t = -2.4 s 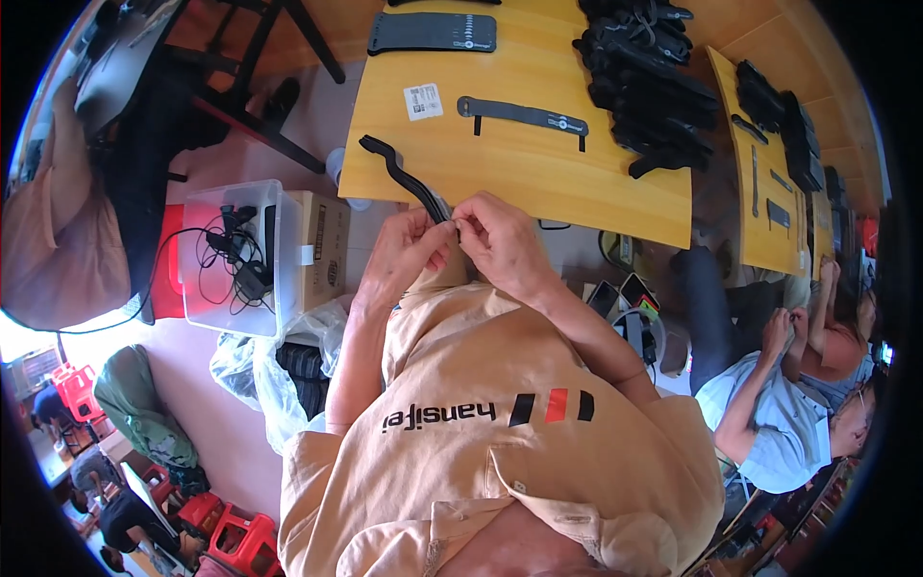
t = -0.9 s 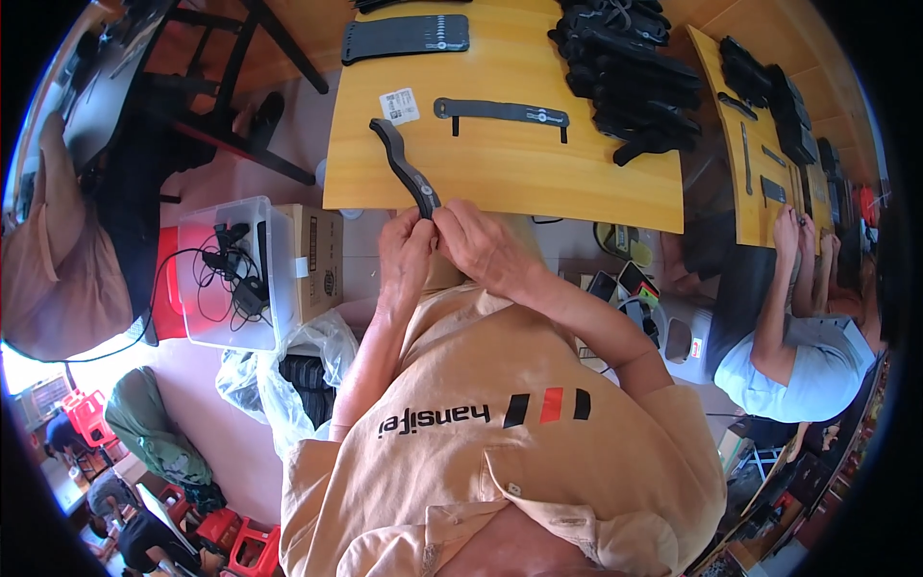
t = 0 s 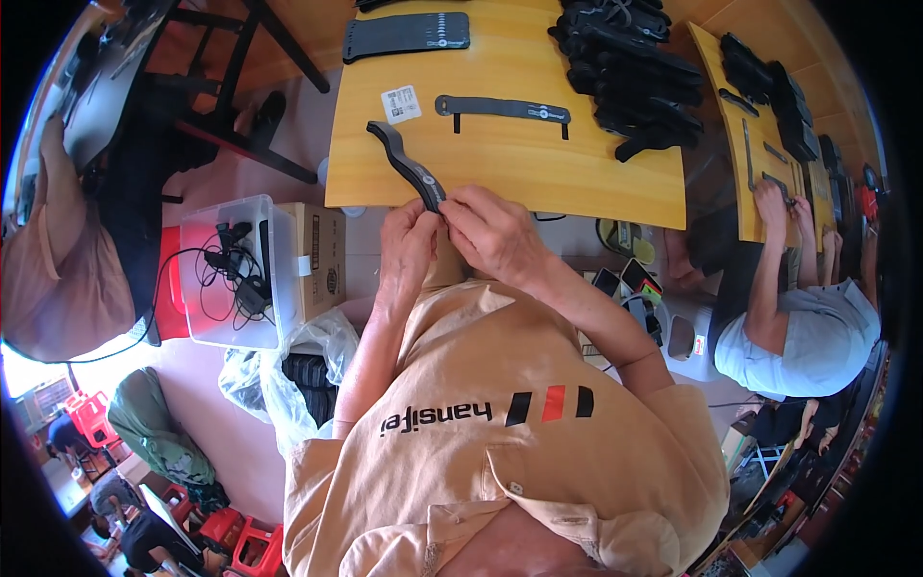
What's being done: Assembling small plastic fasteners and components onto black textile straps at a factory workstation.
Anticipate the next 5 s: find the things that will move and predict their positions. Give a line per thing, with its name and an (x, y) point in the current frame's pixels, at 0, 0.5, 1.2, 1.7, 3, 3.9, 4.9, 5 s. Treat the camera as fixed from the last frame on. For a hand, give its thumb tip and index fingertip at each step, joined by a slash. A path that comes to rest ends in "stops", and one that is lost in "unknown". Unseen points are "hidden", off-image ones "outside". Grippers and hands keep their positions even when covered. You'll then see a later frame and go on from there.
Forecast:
stack of black straps: (407, 167) (406, 170) (398, 166) (397, 169) (210, 247) (373, 122) stops
black strap with white logo: hidden hidden hidden hidden (721, 187) (599, 178) (505, 150) (505, 140)
left hand: (432, 212)/(441, 225) (433, 215)/(442, 228) (430, 200)/(436, 221) (425, 201)/(430, 228) (181, 292)/(189, 322) (355, 179)/(379, 192) (452, 145)/(450, 155) (450, 134)/(449, 142)
right hand: (456, 225)/(451, 212) (460, 224)/(458, 218) (451, 195)/(446, 189) (441, 205)/(436, 199) (747, 179)/(747, 205) (669, 207)/(667, 189) (579, 155)/(573, 146) (577, 148)/(572, 139)

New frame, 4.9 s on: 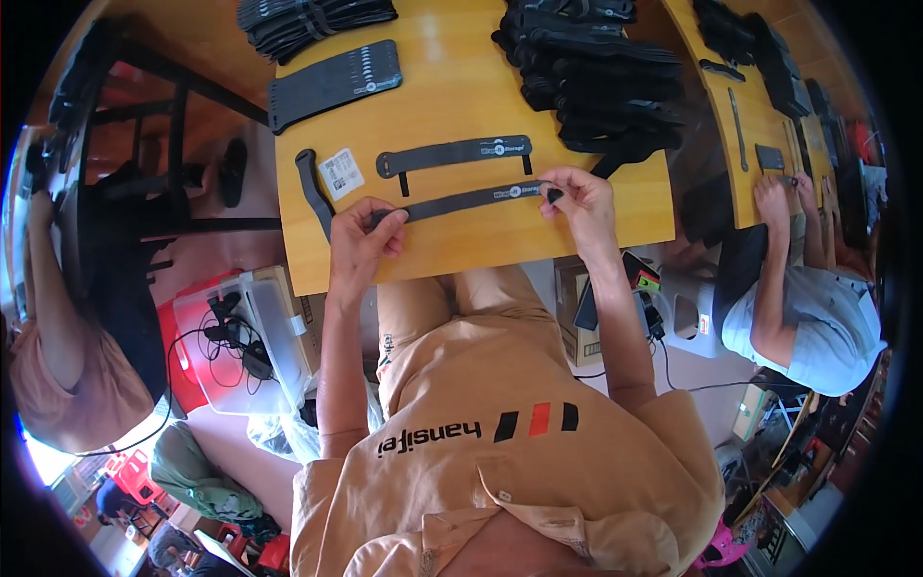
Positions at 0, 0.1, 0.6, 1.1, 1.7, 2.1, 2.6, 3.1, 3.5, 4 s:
black strap with white logo: (461, 202) (460, 190) (459, 168) stops
left hand: (402, 212)/(403, 221) (398, 198)/(399, 206) (396, 175)/(386, 176) (391, 178)/(385, 178) (388, 179)/(382, 183) stops
right hand: (546, 187)/(538, 178) (543, 178)/(536, 169) (536, 162)/(531, 151) (540, 166)/(534, 152) (536, 166)/(538, 154) stops

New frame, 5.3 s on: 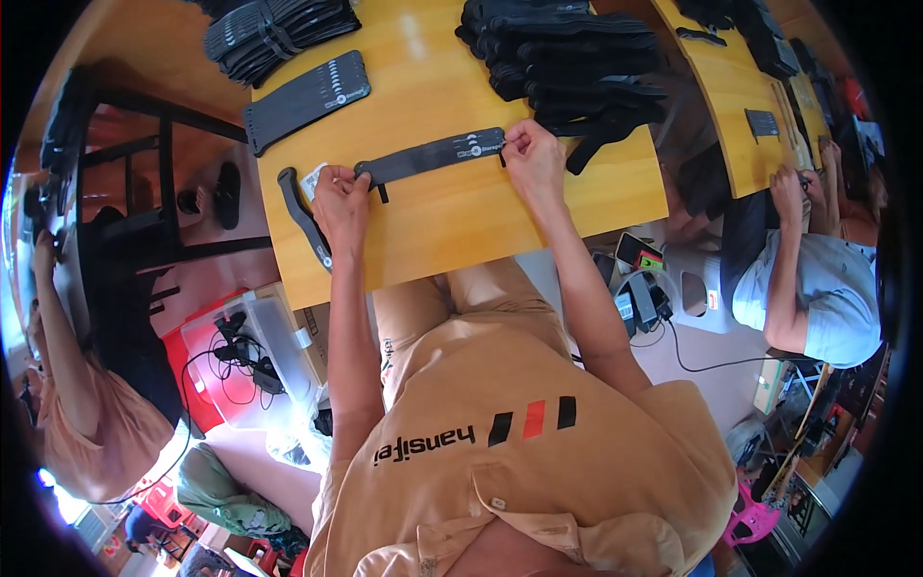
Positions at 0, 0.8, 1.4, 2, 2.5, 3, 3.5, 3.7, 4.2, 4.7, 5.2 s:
stack of black straps: (303, 219) (303, 219) (301, 205) (327, 235) (343, 261) (346, 264) (342, 265) (345, 271) (353, 267) (360, 262) (381, 262)
left hand: (366, 176)/(352, 182) (438, 196)/(406, 150) (317, 227)/(300, 207) (340, 293)/(347, 281) (376, 283)/(388, 269) (404, 282)/(401, 268) (411, 283)/(404, 271) (416, 285)/(405, 270) (424, 287)/(418, 271) (413, 291)/(420, 273) (430, 302)/(437, 292)
right hand: (510, 144)/(512, 141) (457, 189)/(466, 142) (479, 193)/(481, 163) (362, 275)/(358, 249) (421, 306)/(413, 296) (429, 312)/(425, 306) (435, 297)/(430, 292) (436, 295)/(433, 290) (436, 292)/(434, 286) (436, 295)/(430, 288) (455, 307)/(454, 301)

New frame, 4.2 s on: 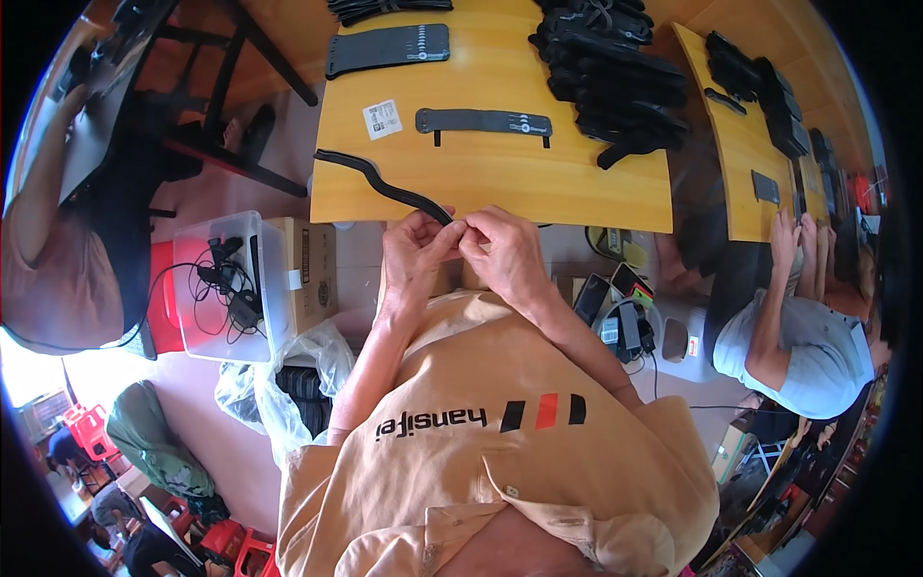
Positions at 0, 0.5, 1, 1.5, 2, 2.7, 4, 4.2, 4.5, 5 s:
stack of black straps: (391, 192) (402, 185) (424, 188) (456, 195) (455, 191) (459, 198) (344, 178) (375, 161) (371, 153) (371, 153)
black strap with white logo: hidden hidden hidden hidden hidden hidden (668, 193) (623, 204) (609, 215) (526, 266)
left hand: (457, 221)/(452, 211) (450, 218)/(457, 208) (466, 228)/(470, 226) (473, 246)/(481, 228) (474, 251)/(489, 224) (464, 254)/(480, 254) (336, 234)/(360, 239) (369, 205)/(394, 220) (363, 213)/(378, 241) (383, 211)/(395, 215)
right hand: (467, 230)/(468, 222) (471, 226)/(468, 216) (485, 243)/(485, 238) (484, 254)/(489, 268) (491, 250)/(507, 267) (478, 261)/(496, 259) (705, 173)/(705, 199) (677, 206)/(675, 219) (664, 219)/(656, 212) (574, 251)/(568, 242)

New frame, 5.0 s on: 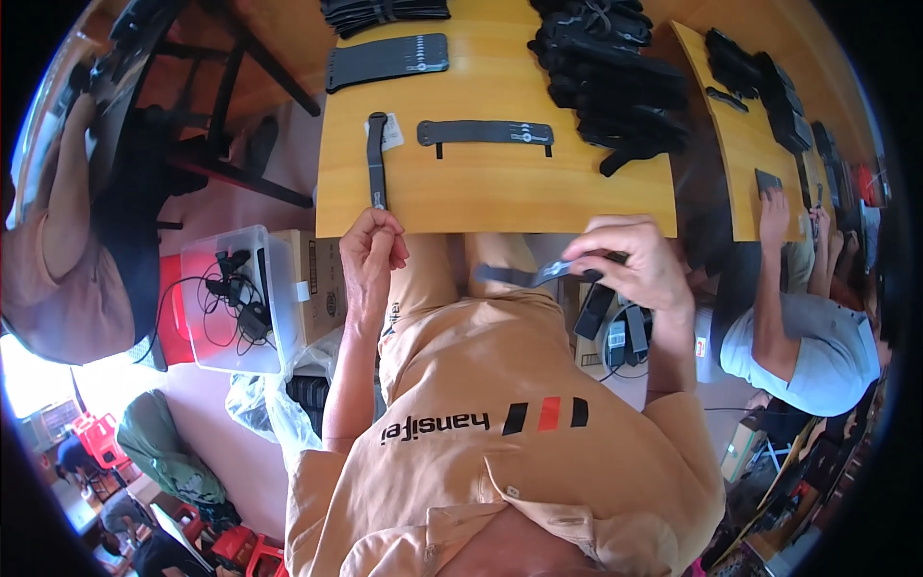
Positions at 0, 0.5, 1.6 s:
black strap with white logo: (531, 278) (484, 225) (486, 153)
left hand: (389, 225)/(401, 230) (477, 231)/(472, 234) (427, 152)/(421, 154)
right hand: (577, 263)/(571, 255) (547, 214)/(540, 199) (556, 157)/(555, 147)

